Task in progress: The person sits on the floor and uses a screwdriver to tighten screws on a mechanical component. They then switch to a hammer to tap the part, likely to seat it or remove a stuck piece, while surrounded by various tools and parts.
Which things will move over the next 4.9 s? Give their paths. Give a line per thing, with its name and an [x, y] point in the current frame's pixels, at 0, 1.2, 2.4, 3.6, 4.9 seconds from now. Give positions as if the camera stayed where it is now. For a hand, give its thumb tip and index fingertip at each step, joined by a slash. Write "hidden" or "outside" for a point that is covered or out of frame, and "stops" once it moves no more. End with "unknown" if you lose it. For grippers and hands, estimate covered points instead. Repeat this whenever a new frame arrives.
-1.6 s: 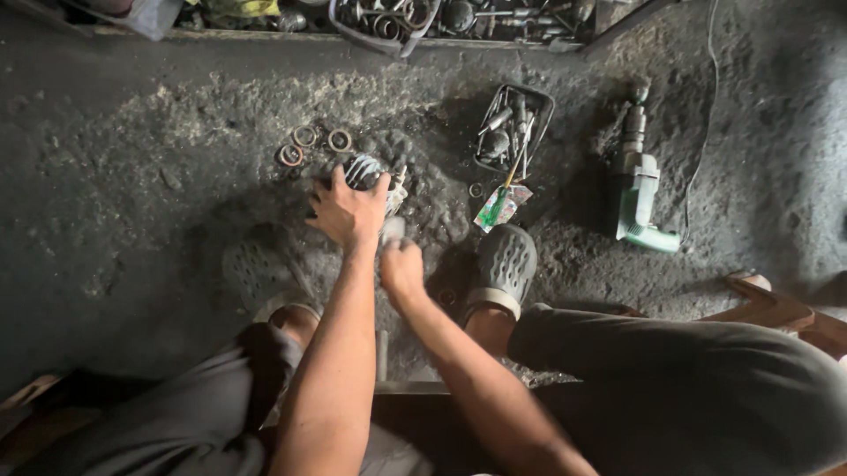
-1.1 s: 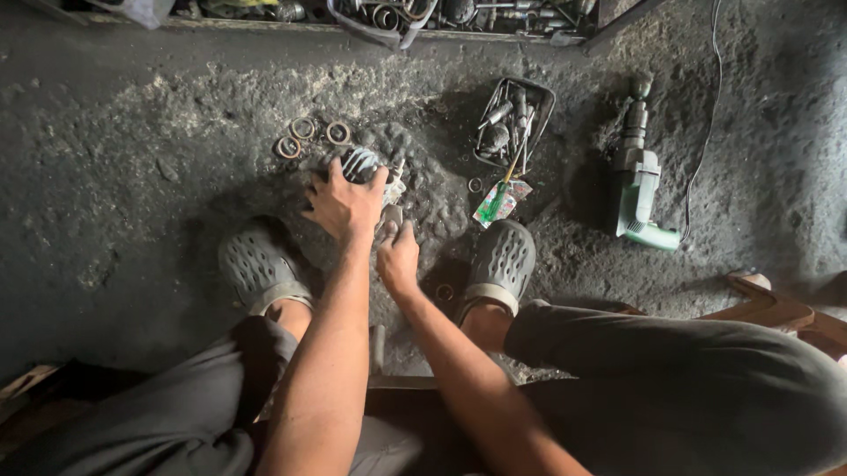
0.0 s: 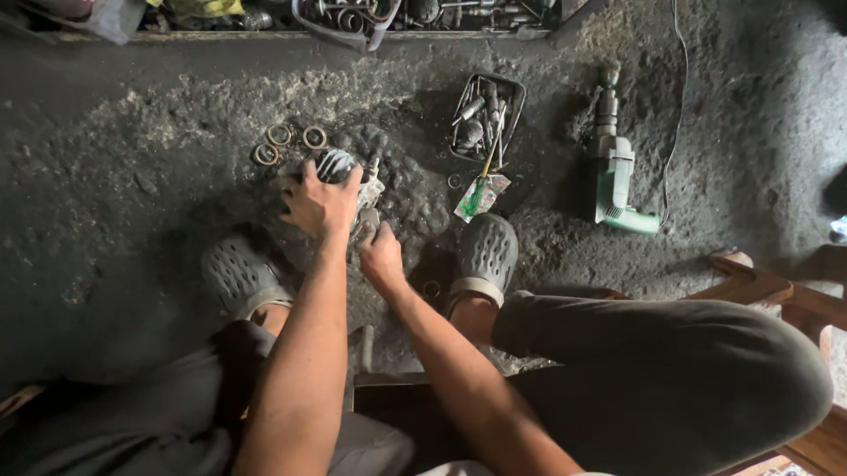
right hand: [364, 217]/[367, 229] [364, 218]/[369, 223] [366, 210]/[358, 228] [362, 216]/[377, 218] [357, 216]/[346, 228]

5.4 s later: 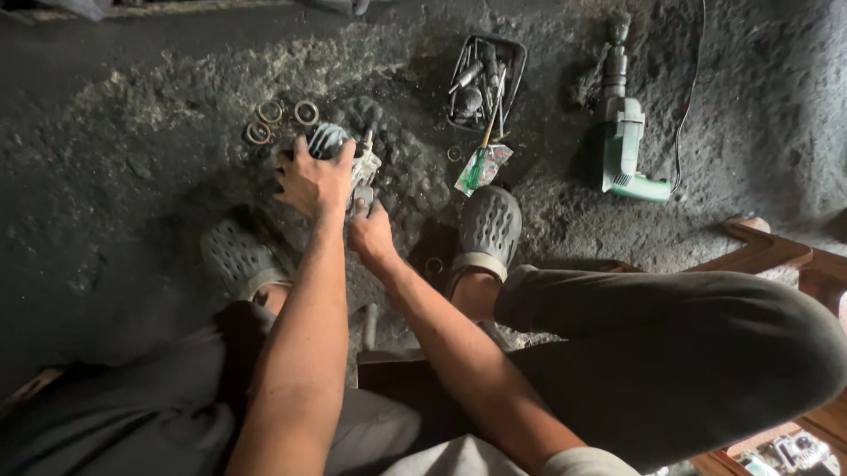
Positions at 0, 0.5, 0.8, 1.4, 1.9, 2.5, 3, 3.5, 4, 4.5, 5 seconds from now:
flat metal scraper blade: [363, 198] [364, 195] [365, 195] [366, 199] [367, 196] [366, 197] [394, 179] [384, 174] [370, 143] [392, 148] [377, 198]
left hand: [357, 129]/[295, 120] [358, 129]/[296, 119] [358, 131]/[297, 121] [359, 132]/[298, 121] [358, 131]/[297, 120] [357, 130]/[295, 118] [339, 108]/[283, 106] [330, 106]/[310, 100] [279, 137]/[296, 129] [347, 82]/[332, 94] [386, 141]/[324, 92]
right hand: [356, 187]/[352, 199] [359, 185]/[367, 190] [356, 191]/[368, 193] [366, 202]/[370, 190] [370, 198]/[372, 186] [351, 188]/[352, 191] [382, 179]/[395, 162] [364, 157]/[367, 155] [363, 160]/[362, 129] [375, 156]/[373, 140] [375, 187]/[371, 195]

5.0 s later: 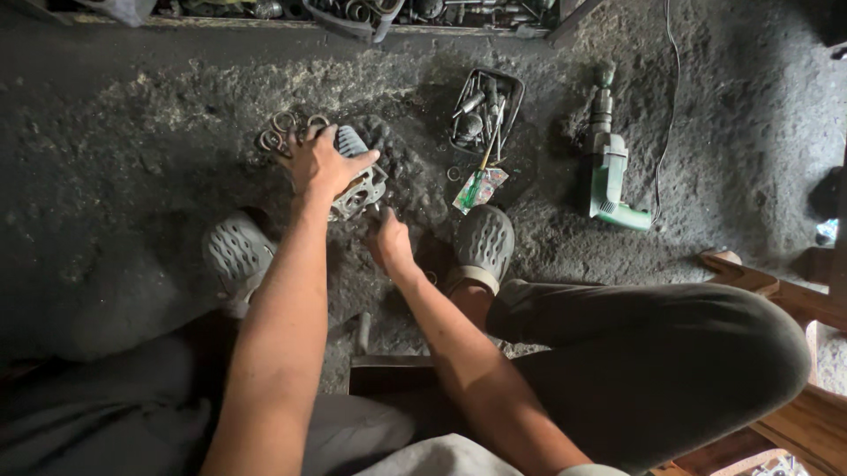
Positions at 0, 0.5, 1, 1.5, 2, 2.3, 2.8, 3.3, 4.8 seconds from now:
flat metal scraper blade: [377, 214] [378, 216] [380, 215] [378, 215] [373, 217] [372, 219] [372, 220] [416, 218] [387, 205]
left hand: [392, 158]/[338, 111] [390, 149]/[316, 115] [393, 158]/[324, 122] stops
right hand: [377, 203]/[371, 211] [372, 206]/[364, 225] [375, 203]/[372, 217] [373, 206]/[366, 220] [372, 207]/[361, 217] [374, 207]/[362, 218] [372, 204]/[363, 215] [408, 196]/[417, 195] [374, 198]/[375, 199]

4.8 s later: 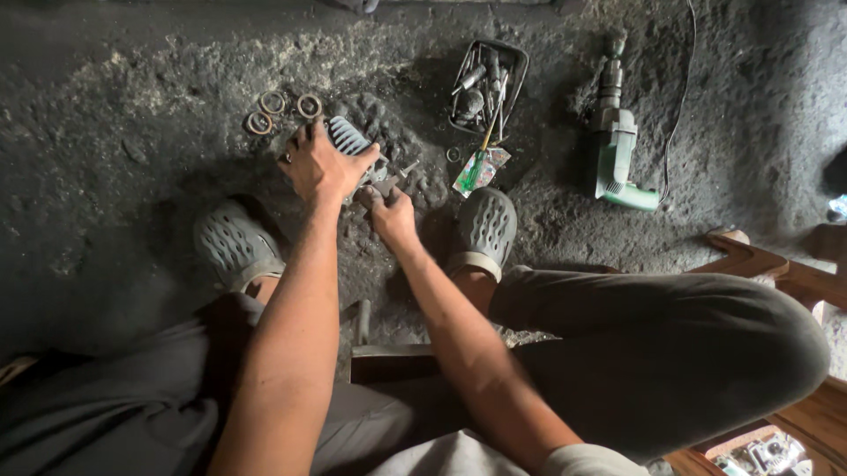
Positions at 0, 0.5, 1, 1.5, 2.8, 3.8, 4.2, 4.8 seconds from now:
right hand: [370, 181]/[371, 181] [373, 179]/[371, 179] [370, 180]/[369, 180] [370, 180]/[372, 179] [362, 183]/[361, 191] [364, 194]/[367, 201] [364, 194]/[364, 197] [365, 192]/[364, 193]

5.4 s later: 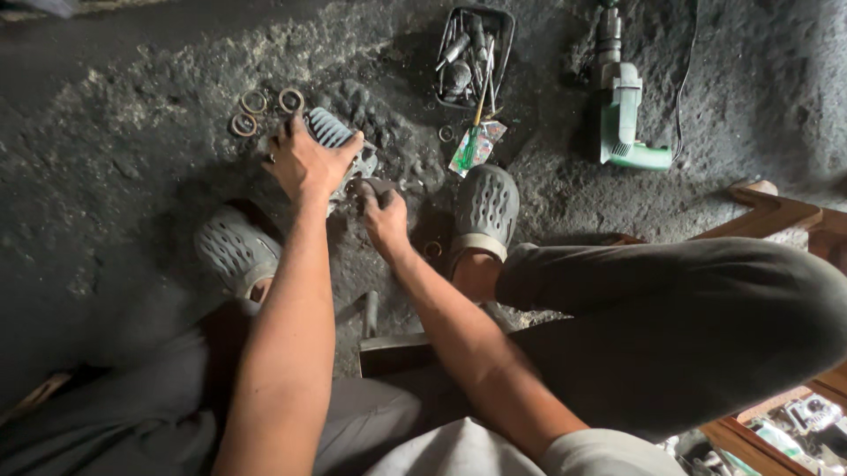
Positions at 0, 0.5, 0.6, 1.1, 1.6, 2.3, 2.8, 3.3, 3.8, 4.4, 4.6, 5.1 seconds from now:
flat metal scraper blade: [380, 186] [370, 185] [372, 182] [378, 178] [390, 163] [406, 167] stops
green-handled screwdriver: [476, 124] [476, 124] [476, 124] [476, 124] [476, 124] [483, 105] [393, 208] stops
left hand: [369, 130]/[293, 94] [370, 128]/[292, 90] [370, 128]/[292, 89] [369, 128]/[292, 92] [370, 127]/[292, 90] [371, 130]/[293, 94] [371, 114]/[292, 100] [382, 116]/[303, 96] [382, 116]/[302, 95] stops
right hand: [362, 182]/[360, 181] [368, 190]/[361, 178] [365, 186]/[363, 176] [370, 188]/[367, 177] [374, 168]/[383, 170] [465, 113]/[493, 100] [386, 225]/[395, 215] [399, 220]/[395, 200] [398, 225]/[393, 203] [399, 227]/[394, 205] [397, 223]/[392, 203] [402, 223]/[399, 206]

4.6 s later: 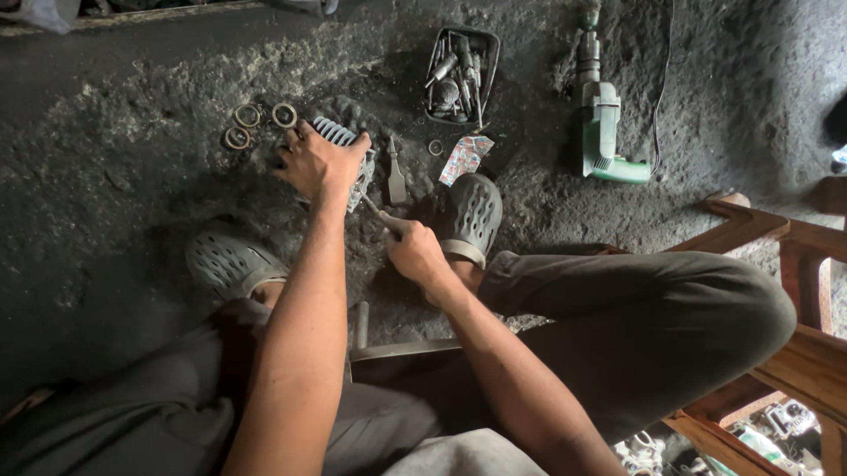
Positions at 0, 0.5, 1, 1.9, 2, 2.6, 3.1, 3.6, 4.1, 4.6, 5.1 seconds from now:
green-handled screwdriver: [385, 218] [388, 219] [389, 220] [396, 216] [391, 220] [397, 208] [375, 234] [365, 234] stops
left hand: [370, 134]/[295, 112] [370, 136]/[296, 115] [369, 135]/[296, 114] [366, 135]/[292, 113] [366, 136]/[294, 116] [363, 134]/[294, 114] [374, 165]/[326, 111] stops
right hand: [387, 233]/[382, 213] [392, 233]/[389, 217] [391, 236]/[388, 220] [406, 246]/[396, 219] [398, 236]/[394, 215] [399, 225]/[401, 216] [384, 246]/[377, 231] [379, 247]/[371, 234] [375, 244]/[364, 233] [378, 241]/[368, 229] [379, 246]/[371, 236]

